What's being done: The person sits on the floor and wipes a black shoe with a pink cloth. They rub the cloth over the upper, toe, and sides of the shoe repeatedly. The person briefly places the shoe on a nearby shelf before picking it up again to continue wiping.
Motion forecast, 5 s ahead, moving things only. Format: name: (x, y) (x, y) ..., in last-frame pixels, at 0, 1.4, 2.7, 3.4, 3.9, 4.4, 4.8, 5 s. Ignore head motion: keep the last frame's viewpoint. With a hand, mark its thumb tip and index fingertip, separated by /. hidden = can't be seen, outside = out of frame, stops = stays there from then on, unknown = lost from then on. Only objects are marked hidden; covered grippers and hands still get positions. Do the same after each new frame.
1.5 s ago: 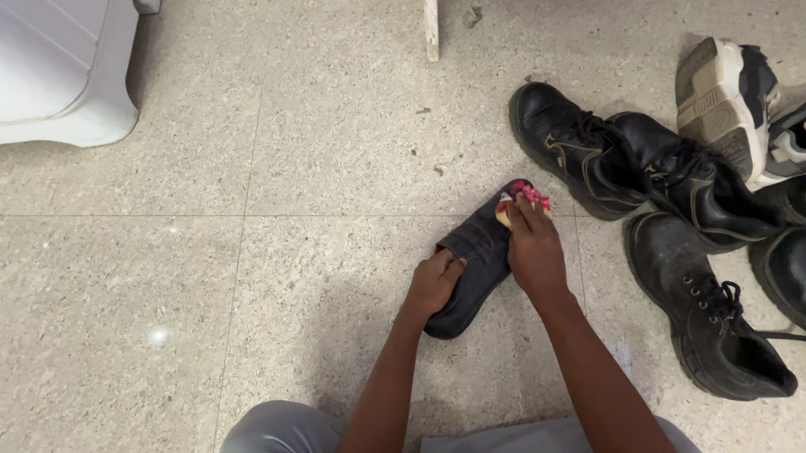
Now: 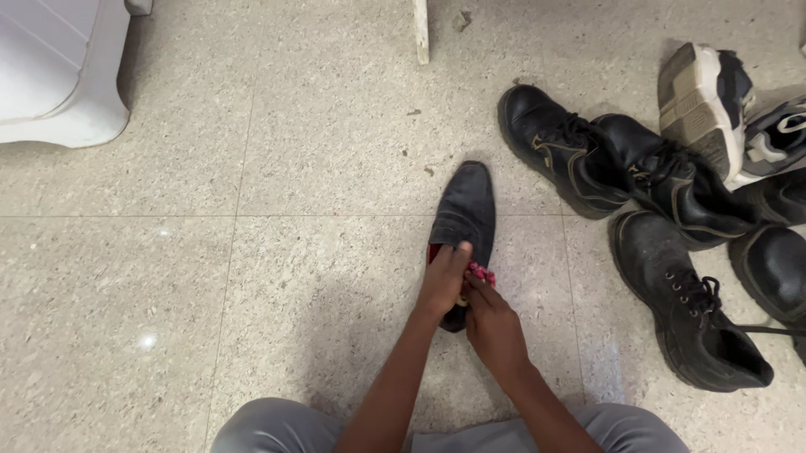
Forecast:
black loafer with red lining: (462, 239) (485, 259) (495, 266) (486, 250) (467, 253) stops
pink patterned cloth: (477, 278) (521, 239) (428, 246) (561, 225) (513, 235) (498, 236) (523, 214) (518, 223)
left hand: (466, 244)/(465, 251) (497, 273)/(488, 255) (493, 287)/(468, 257) (501, 274)/(473, 267) (477, 258)/(446, 253) (469, 256)/(442, 250) (483, 273)/(454, 270) (483, 280)/(459, 286)
right hand: (473, 306)/(465, 282) (509, 271)/(503, 242) (433, 275)/(416, 255) (551, 255)/(549, 223) (508, 267)/(501, 239) (490, 278)/(485, 244) (507, 250)/(508, 218) (505, 259)/(504, 228)

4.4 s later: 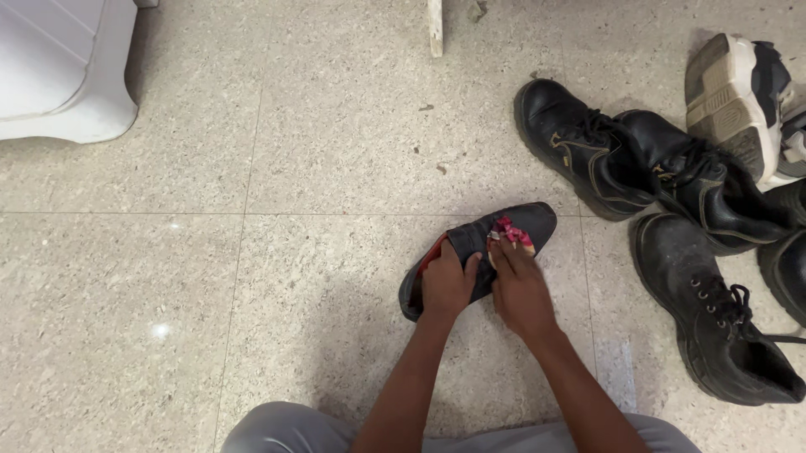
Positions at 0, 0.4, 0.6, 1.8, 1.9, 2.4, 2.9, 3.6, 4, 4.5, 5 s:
black loafer with red lining: (477, 252) (483, 251) (482, 254) (476, 240) (474, 243) (476, 243) (476, 243) (474, 240) stops
pink patterned cloth: (510, 235) (536, 212) (531, 221) (502, 244) (501, 243) (502, 251) (509, 237) (464, 285) (465, 270) (458, 276) (514, 262)
left hand: (479, 255)/(451, 248) (494, 273)/(464, 269) (494, 280)/(469, 285) (461, 262)/(452, 259) (451, 261)/(436, 250) (447, 263)/(443, 256) (449, 264)/(443, 256) (435, 252)/(437, 238) (436, 247)/(439, 238) (433, 247)/(435, 235) (482, 284)/(462, 282)
right hand: (502, 278)/(497, 243) (519, 249)/(521, 217) (516, 259)/(515, 226) (488, 287)/(491, 248) (489, 283)/(491, 245) (484, 291)/(486, 252) (488, 270)/(499, 238) (464, 318)/(451, 294) (451, 304)/(450, 285) (465, 295)/(457, 289) (514, 286)/(512, 259)

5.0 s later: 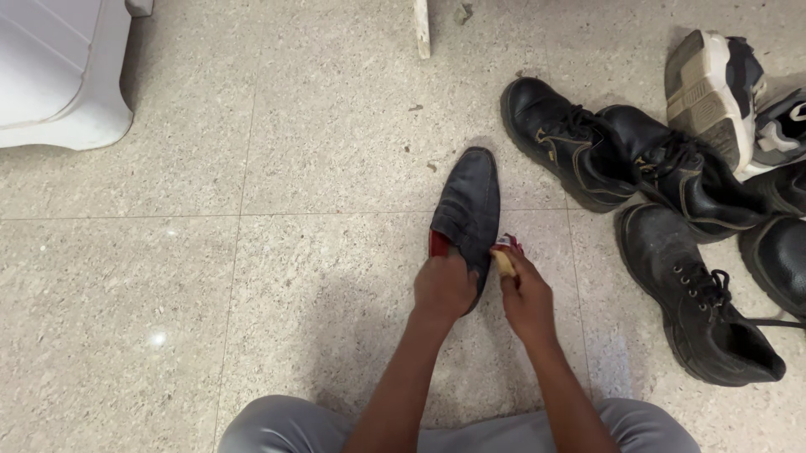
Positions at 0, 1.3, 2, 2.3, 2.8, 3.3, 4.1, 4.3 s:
black loafer with red lining: (463, 226) (419, 223) (457, 230) (454, 222) (463, 273) (469, 281) (462, 274) (468, 271)
pink patterned cloth: (506, 252) (486, 294) (489, 295) (478, 303) (498, 313) (509, 249) (477, 258) (522, 249)
left hand: (475, 274)/(456, 273) (484, 261)/(480, 259) (475, 256)/(455, 264) (464, 239)/(435, 228) (466, 243)/(449, 273) (473, 261)/(460, 271) (448, 234)/(445, 260) (452, 240)/(443, 267)
right hand: (506, 275)/(504, 249) (491, 282)/(497, 274) (487, 279)/(487, 270) (477, 288)/(479, 276) (493, 289)/(493, 283) (496, 272)/(492, 244) (452, 304)/(459, 267) (480, 279)/(502, 248)

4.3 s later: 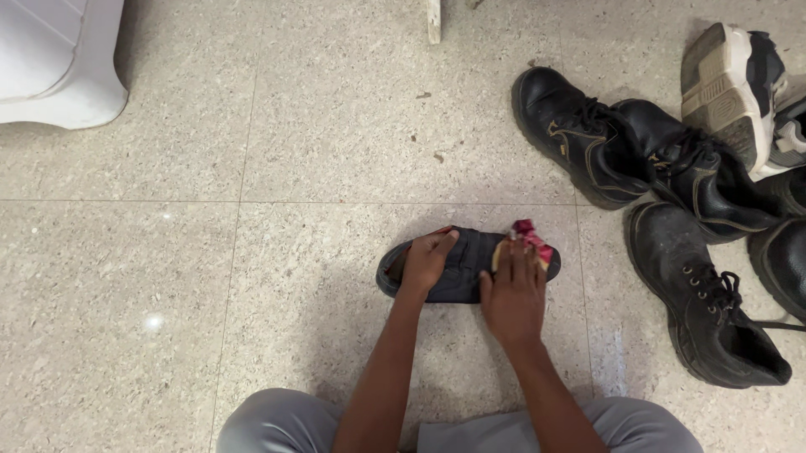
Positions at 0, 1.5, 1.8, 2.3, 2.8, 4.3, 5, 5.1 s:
pink patterned cloth: (525, 245) (479, 248) (539, 239) (498, 252) (508, 271) (536, 258) (501, 217) (484, 221)
left hand: (454, 234)/(443, 261) (450, 229)/(445, 254) (452, 236)/(443, 256) (452, 235)/(443, 255) (452, 235)/(444, 254) (483, 271)/(468, 264) (483, 270)/(466, 252) (483, 268)/(465, 254)
right hand: (482, 275)/(505, 244) (453, 283)/(465, 246) (504, 269)/(526, 240) (474, 296)/(488, 258) (479, 310)/(495, 271) (497, 270)/(532, 247) (490, 236)/(479, 219) (481, 243)/(470, 223)

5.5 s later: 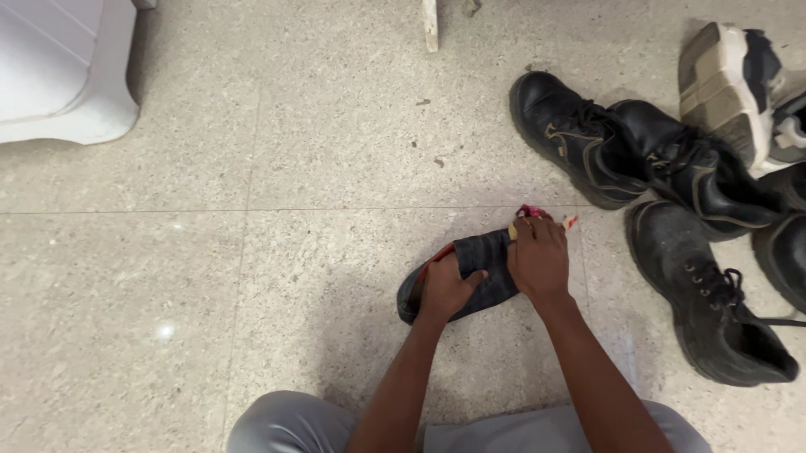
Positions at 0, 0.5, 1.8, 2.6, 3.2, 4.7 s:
black loafer with red lining: (481, 266) (474, 269) (474, 267) (473, 265) (481, 265) (478, 245)
pink patterned cloth: (535, 219) (483, 232) (493, 250) (494, 240) (548, 224) (529, 218)
left hand: (487, 275)/(475, 259) (478, 273)/(473, 255) (455, 249)/(458, 263) (456, 249)/(458, 263) (465, 251)/(467, 257) (470, 246)/(471, 246)
right hand: (517, 243)/(517, 222) (482, 260)/(468, 235) (471, 291)/(474, 250) (469, 274)/(478, 238) (509, 247)/(523, 218) (496, 255)/(500, 220)

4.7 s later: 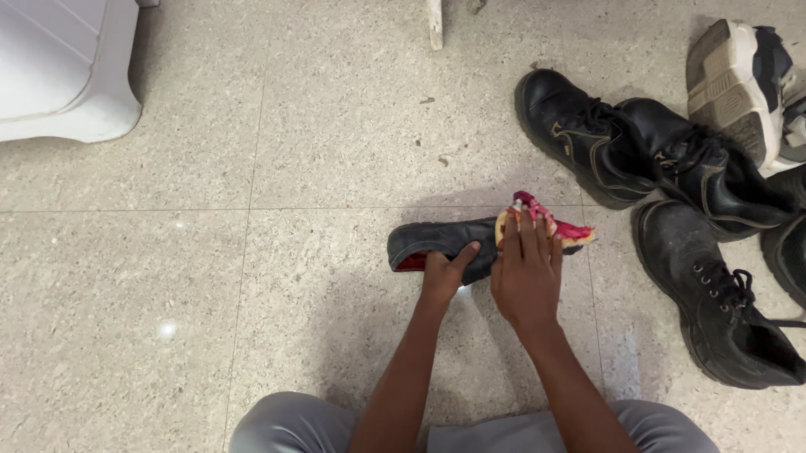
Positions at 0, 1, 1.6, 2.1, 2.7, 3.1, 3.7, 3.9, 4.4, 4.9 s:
black loafer with red lining: (484, 245) (483, 234) (467, 243) (466, 250) (472, 247) (471, 250) (472, 243) (481, 241) stops
pink patterned cloth: (536, 219) (559, 220) (501, 234) (504, 222) (530, 191) (489, 237) (517, 195) (540, 192) (519, 233) (531, 215)
left hand: (476, 246)/(476, 246) (472, 222)/(471, 243) (460, 238)/(451, 252) (462, 241)/(454, 260) (462, 235)/(459, 259) (449, 229)/(460, 254) (489, 274)/(468, 269) (489, 267)/(475, 255) (483, 264)/(470, 247) (483, 270)/(473, 248)
right hand: (502, 256)/(507, 220) (533, 253)/(533, 216) (482, 274)/(480, 240) (482, 252)/(483, 225) (503, 218)/(513, 189) (482, 271)/(473, 240) (498, 224)/(500, 196) (521, 224)/(524, 194) (505, 269)/(503, 236) (517, 240)/(515, 206)

